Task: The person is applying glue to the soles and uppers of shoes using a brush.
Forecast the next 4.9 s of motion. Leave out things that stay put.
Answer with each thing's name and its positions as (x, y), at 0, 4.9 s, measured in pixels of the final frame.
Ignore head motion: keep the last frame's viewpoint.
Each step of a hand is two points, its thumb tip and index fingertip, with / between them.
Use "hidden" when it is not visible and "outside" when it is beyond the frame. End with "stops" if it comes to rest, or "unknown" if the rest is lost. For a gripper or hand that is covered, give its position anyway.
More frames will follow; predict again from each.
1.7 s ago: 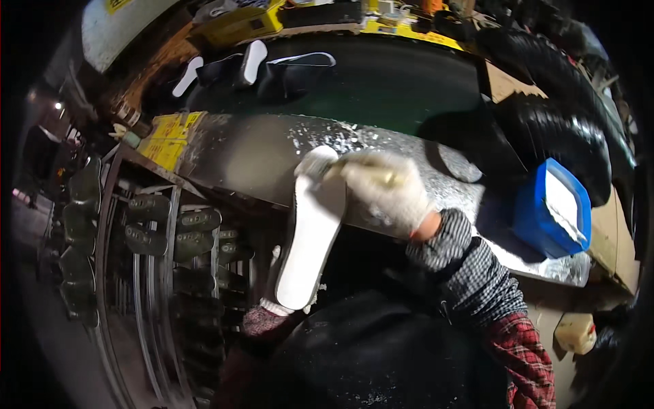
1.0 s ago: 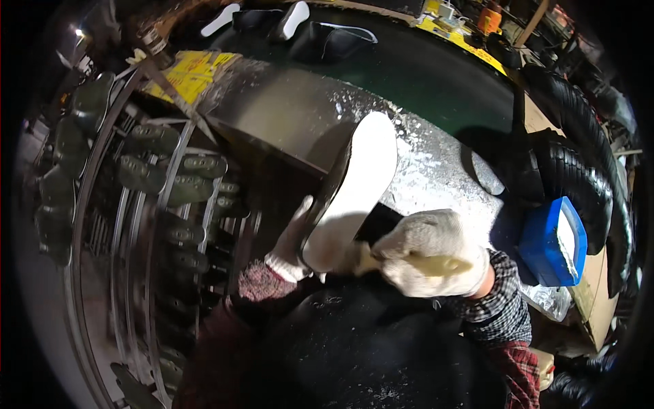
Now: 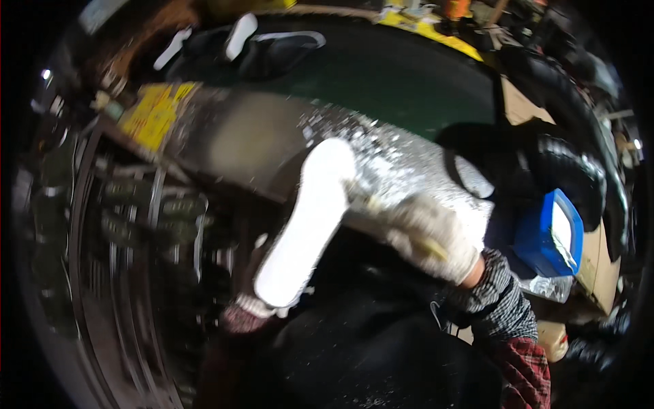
wooden-handled glue brush: (393, 225) (588, 256)
white-soled shoe on a last: (306, 223) (260, 30)
left hand: (257, 234)/(299, 240) (264, 105)/(271, 100)
right hand: (397, 234)/(387, 210) (594, 256)/(591, 251)

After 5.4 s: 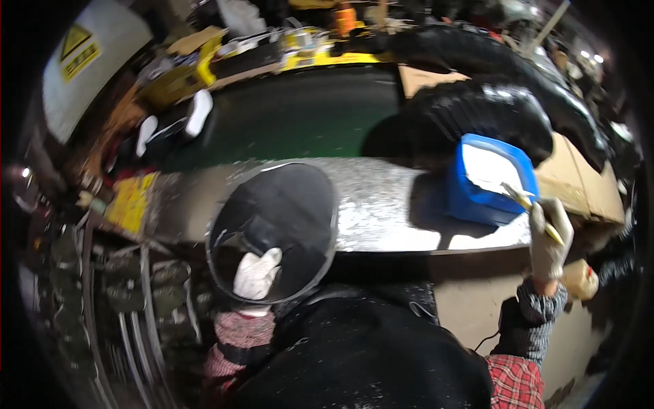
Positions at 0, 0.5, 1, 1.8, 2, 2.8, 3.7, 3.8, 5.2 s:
wooden-handled glue brush: (529, 208) (333, 192) (249, 305) (361, 227) (357, 226) (278, 293) (338, 258) (334, 259) (279, 216)
black rubber shoe upper: (273, 231) (247, 237) (264, 208) (232, 178) (182, 130) stops
white-soled shoe on a last: hidden hidden hidden outside outside outside (125, 351) (124, 349) (274, 261)
left hand: (274, 251)/(282, 241) (255, 253)/(255, 238) (249, 230)/(259, 239) (233, 192)/(241, 184) (231, 155)/(231, 158) outside (115, 348)/(118, 335) (116, 352)/(117, 337) (242, 283)/(277, 280)
right hand: (536, 207)/(534, 209) (343, 188)/(340, 189) (261, 321)/(248, 300) (374, 230)/(371, 224) (374, 227)/(373, 220) (284, 291)/(284, 285) (349, 261)/(350, 254) (345, 262)/(346, 255) (285, 217)/(285, 207)

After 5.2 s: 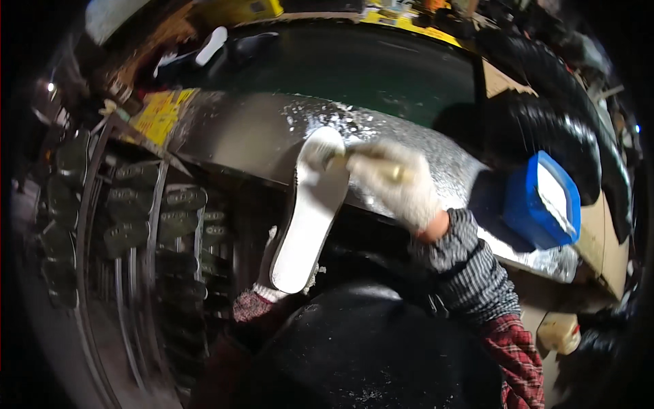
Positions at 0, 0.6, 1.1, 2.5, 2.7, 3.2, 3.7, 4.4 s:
wooden-handled glue brush: (356, 164) (326, 225) (369, 236) (636, 201) (620, 214) (586, 168) (588, 209) (558, 245)
white-soled shoe on a last: (310, 210) (328, 207) (329, 202) (256, 54) stops
black rubber shoe upper: hidden hidden hidden hidden hidden (426, 103) (316, 87) (267, 126)
nested stack of black shoe uppers: (540, 138) (540, 138) (540, 138) (540, 138) (540, 138) (515, 125) (498, 122) (498, 122)
left hand: (269, 226)/(312, 232) (272, 223)/(317, 219) (274, 215)/(299, 217) (240, 96)/(261, 98) (400, 81)/(410, 94) (421, 85)/(431, 91) (302, 127)/(298, 107) (234, 144)/(247, 133)
right hand: (365, 167)/(364, 155) (323, 239)/(334, 225) (386, 241)/(384, 228) (618, 219)/(621, 203) (610, 202)/(616, 204) (578, 154)/(579, 151) (595, 225)/(596, 219) (575, 253)/(572, 252)

